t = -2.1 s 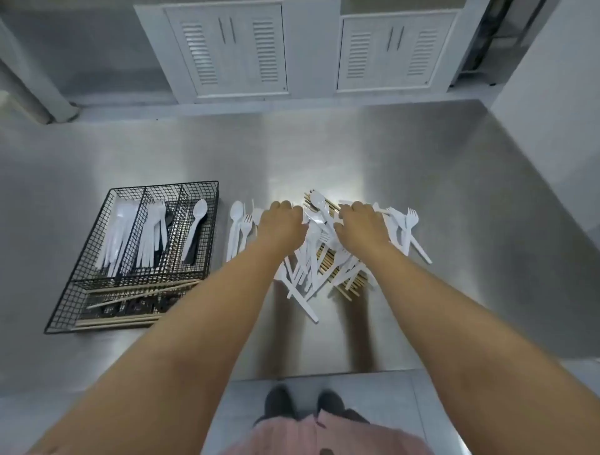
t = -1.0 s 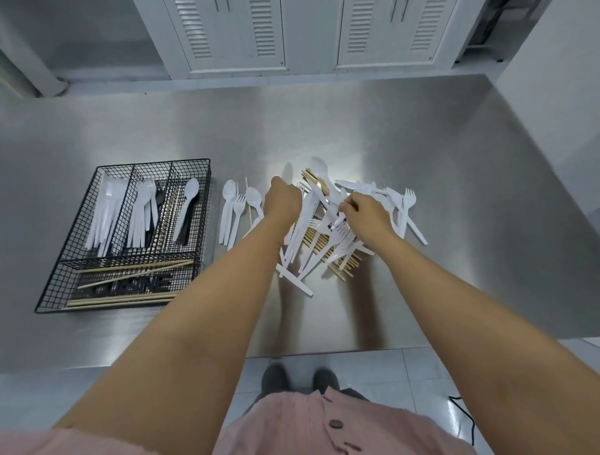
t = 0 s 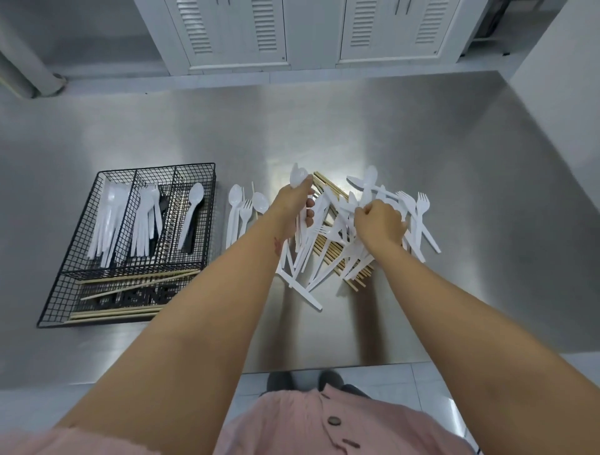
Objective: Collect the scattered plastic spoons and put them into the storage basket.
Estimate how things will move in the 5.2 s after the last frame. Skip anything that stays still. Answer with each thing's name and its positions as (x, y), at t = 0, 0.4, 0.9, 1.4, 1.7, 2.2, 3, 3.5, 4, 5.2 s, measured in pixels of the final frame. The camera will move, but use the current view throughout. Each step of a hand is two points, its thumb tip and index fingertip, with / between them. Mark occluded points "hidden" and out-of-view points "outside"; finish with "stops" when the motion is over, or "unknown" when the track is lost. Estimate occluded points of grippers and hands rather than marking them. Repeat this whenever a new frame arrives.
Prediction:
bunch of white plastic spoons: (299, 186) (319, 196) (317, 200) (312, 201) (314, 200) (308, 194) (239, 201) (225, 218) (206, 231) (192, 203)
white plastic spoon: hidden hidden (397, 215) (379, 207) (383, 208) (328, 186) hidden hidden hidden hidden
white plastic spoon: hidden hidden hidden hidden hidden hidden (283, 274) (279, 270) (274, 231) (206, 210)
left hand: (311, 177)/(314, 195) (330, 188)/(336, 202) (322, 191)/(330, 206) (317, 189)/(326, 203) (320, 189)/(325, 203) (321, 187)/(321, 197) (252, 182)/(262, 199) (244, 208)/(232, 217) (202, 209)/(210, 226) (195, 192)/(195, 196)
right hand: (363, 207)/(363, 219) (352, 213)/(347, 224) (415, 231)/(418, 228) (369, 222)/(383, 238) (392, 220)/(390, 235) (335, 204)/(331, 224) (320, 216)/(319, 236) (277, 273)/(290, 266) (276, 233)/(285, 239) (216, 195)/(229, 209)

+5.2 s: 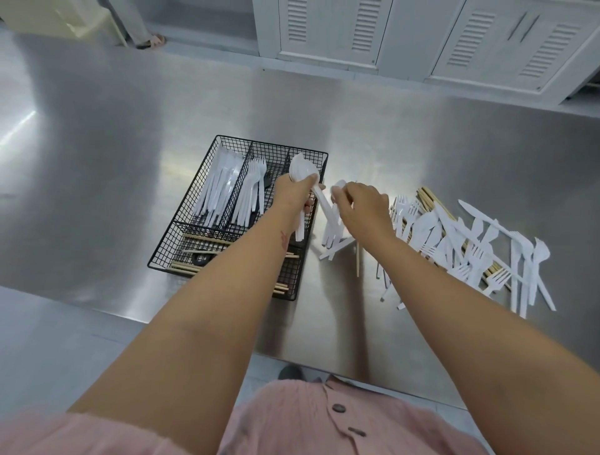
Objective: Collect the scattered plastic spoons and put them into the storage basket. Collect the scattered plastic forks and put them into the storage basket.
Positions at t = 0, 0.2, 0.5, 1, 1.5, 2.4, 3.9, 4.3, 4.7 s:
bunch of white plastic spoons: (304, 188) (287, 188) (286, 192) (306, 196) (332, 197) (303, 185) (287, 205) stops
white plastic spoon: (321, 199) (300, 201) hidden hidden hidden hidden hidden hidden hidden
white plastic spoon: (337, 205) (337, 205) (336, 199) (343, 182) hidden hidden hidden hidden hidden
bunch of white plastic forks: hidden hidden hidden hidden hidden hidden (355, 210) (359, 208) (363, 182)
left hand: (315, 178)/(315, 182) (292, 175)/(294, 180) (289, 176)/(291, 181) (317, 161)/(318, 182) (338, 165)/(337, 173) (270, 200)/(260, 177) (354, 226)/(338, 203) (344, 222)/(337, 221) (347, 202)/(355, 185)
right hand: (339, 187)/(343, 204) (337, 207)/(349, 217) (338, 215)/(346, 222) (355, 193)/(352, 209) (351, 193)/(347, 211) (301, 203)/(303, 212) (382, 234)/(384, 243) (423, 235)/(415, 248) (426, 227)/(419, 243)

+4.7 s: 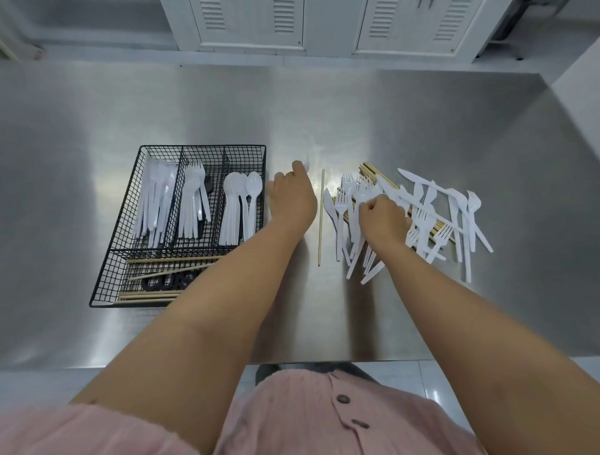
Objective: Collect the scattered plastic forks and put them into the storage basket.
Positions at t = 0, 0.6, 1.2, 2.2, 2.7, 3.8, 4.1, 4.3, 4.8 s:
bunch of white plastic forks: (305, 169) (301, 181) (303, 201) (308, 201) (315, 198) (343, 205) (345, 206) (349, 206) (361, 211)
few white plastic forks: (349, 195) (352, 194) (354, 195) (347, 185) (327, 189) hidden hidden hidden hidden
few white plastic forks: (436, 242) (436, 242) (436, 242) (436, 242) (436, 242) (438, 236) (438, 235) (444, 232) (378, 232)
left hand: (294, 192)/(297, 173) (303, 182)/(303, 194) (303, 183)/(309, 195) (314, 162)/(319, 186) (307, 158)/(323, 185) (350, 175)/(353, 189) (353, 177)/(356, 192) (357, 176)/(359, 191) (390, 194)/(383, 200)
right hand: (372, 201)/(369, 217) (352, 208)/(362, 217) (361, 209)/(363, 222) (351, 198)/(360, 199) (335, 201)/(346, 209) (421, 236)/(455, 243) (432, 240)/(443, 249) (445, 242)/(442, 249) (383, 215)/(386, 222)

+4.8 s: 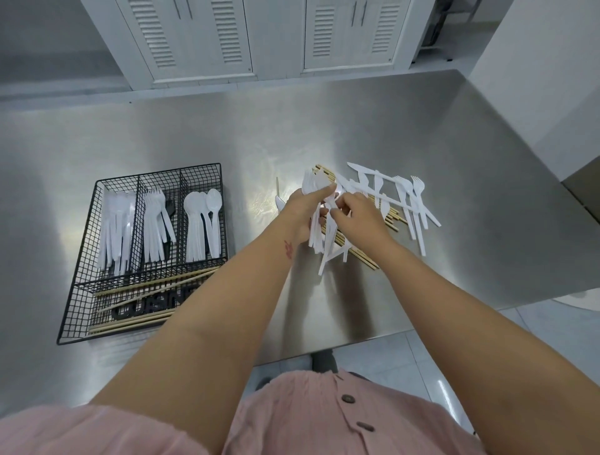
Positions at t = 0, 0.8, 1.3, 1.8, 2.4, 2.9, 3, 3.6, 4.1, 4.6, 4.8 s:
bunch of white plastic forks: (314, 208) (301, 216) (297, 213) (293, 211) (292, 213) (299, 215) (301, 214) (304, 207) (338, 208) (360, 200) (356, 199)
white plastic fork: hidden hidden hidden (338, 221) (350, 215) (319, 193) (318, 187) hidden hidden hidden hidden
left hand: (336, 188)/(332, 194) (314, 197)/(307, 200) (311, 186)/(302, 191) (306, 186)/(300, 192) (306, 190)/(300, 196) (305, 177)/(307, 195) (309, 179)/(309, 195) (312, 193)/(308, 194) (349, 187)/(337, 199) (368, 187)/(362, 190) (362, 182)/(356, 186)
right hand: (333, 208)/(337, 214) (377, 221)/(388, 231) (371, 201)/(370, 202) (343, 222)/(361, 213) (359, 216)/(363, 217) (334, 200)/(328, 208) (331, 200)/(323, 209) (335, 202)/(338, 210) (372, 212)/(365, 206) (430, 214)/(442, 210) (430, 218)/(439, 210)

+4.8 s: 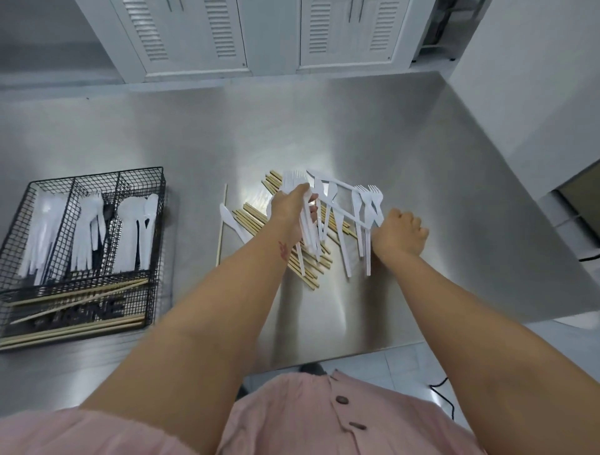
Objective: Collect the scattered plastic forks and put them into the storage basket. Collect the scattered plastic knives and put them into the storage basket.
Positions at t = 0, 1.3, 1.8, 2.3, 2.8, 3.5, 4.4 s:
bunch of white plastic forks: (304, 208) (252, 206) (167, 211) (93, 217) (81, 231) (90, 237) (90, 237)
few white plastic knives: hidden hidden hidden hidden hidden (263, 230) (279, 212)
left hand: (309, 191)/(304, 194) (242, 173)/(241, 188) (146, 187)/(177, 201) (67, 246)/(49, 231) (67, 252)/(54, 234) (126, 230)/(113, 209) (249, 226)/(239, 229)
right hand: (385, 227)/(395, 218) (247, 222)/(262, 220) (173, 239)/(178, 244) (102, 235)/(107, 246) (82, 241)/(103, 217) (176, 230)/(180, 210) (285, 225)/(305, 219)

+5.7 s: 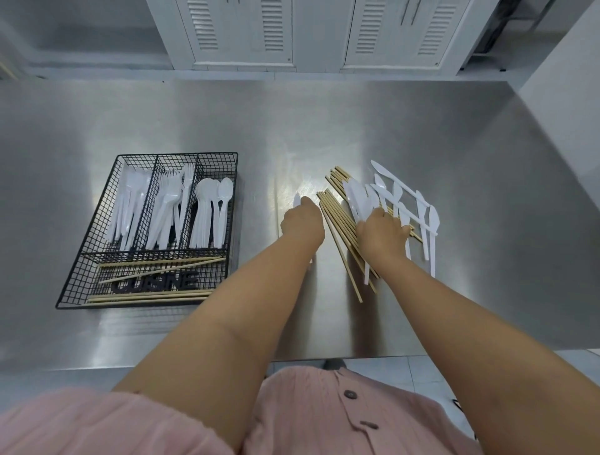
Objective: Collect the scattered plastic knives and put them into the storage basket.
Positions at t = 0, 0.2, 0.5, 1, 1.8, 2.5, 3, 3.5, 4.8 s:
bunch of white plastic knives: (298, 203) (309, 185) (327, 182) (303, 184) (310, 177) (310, 182) (328, 186) (322, 191) (304, 188)
few white plastic knives: (361, 205) (361, 199) (353, 192) hidden hidden hidden hidden hidden hidden
few white plastic knives: (386, 199) (386, 199) (386, 199) (386, 199) (375, 197) (379, 200) (368, 188) hidden hidden
single wooden chopstick: (278, 216) (237, 234) stops
left hand: (302, 224)/(302, 208) (308, 212)/(306, 187) (328, 187)/(327, 194) (312, 185)/(318, 194) (319, 171)/(323, 185) (319, 182)/(325, 194) (347, 176)/(344, 197) (336, 188)/(337, 194) (317, 185)/(313, 186)
right hand: (371, 220)/(376, 219) (371, 227)/(377, 213) (356, 207)/(362, 208) (318, 211)/(328, 212) (378, 210)/(383, 211) (388, 223)/(398, 211) (383, 216)/(385, 204) (345, 217)/(349, 211) (375, 217)/(377, 217)

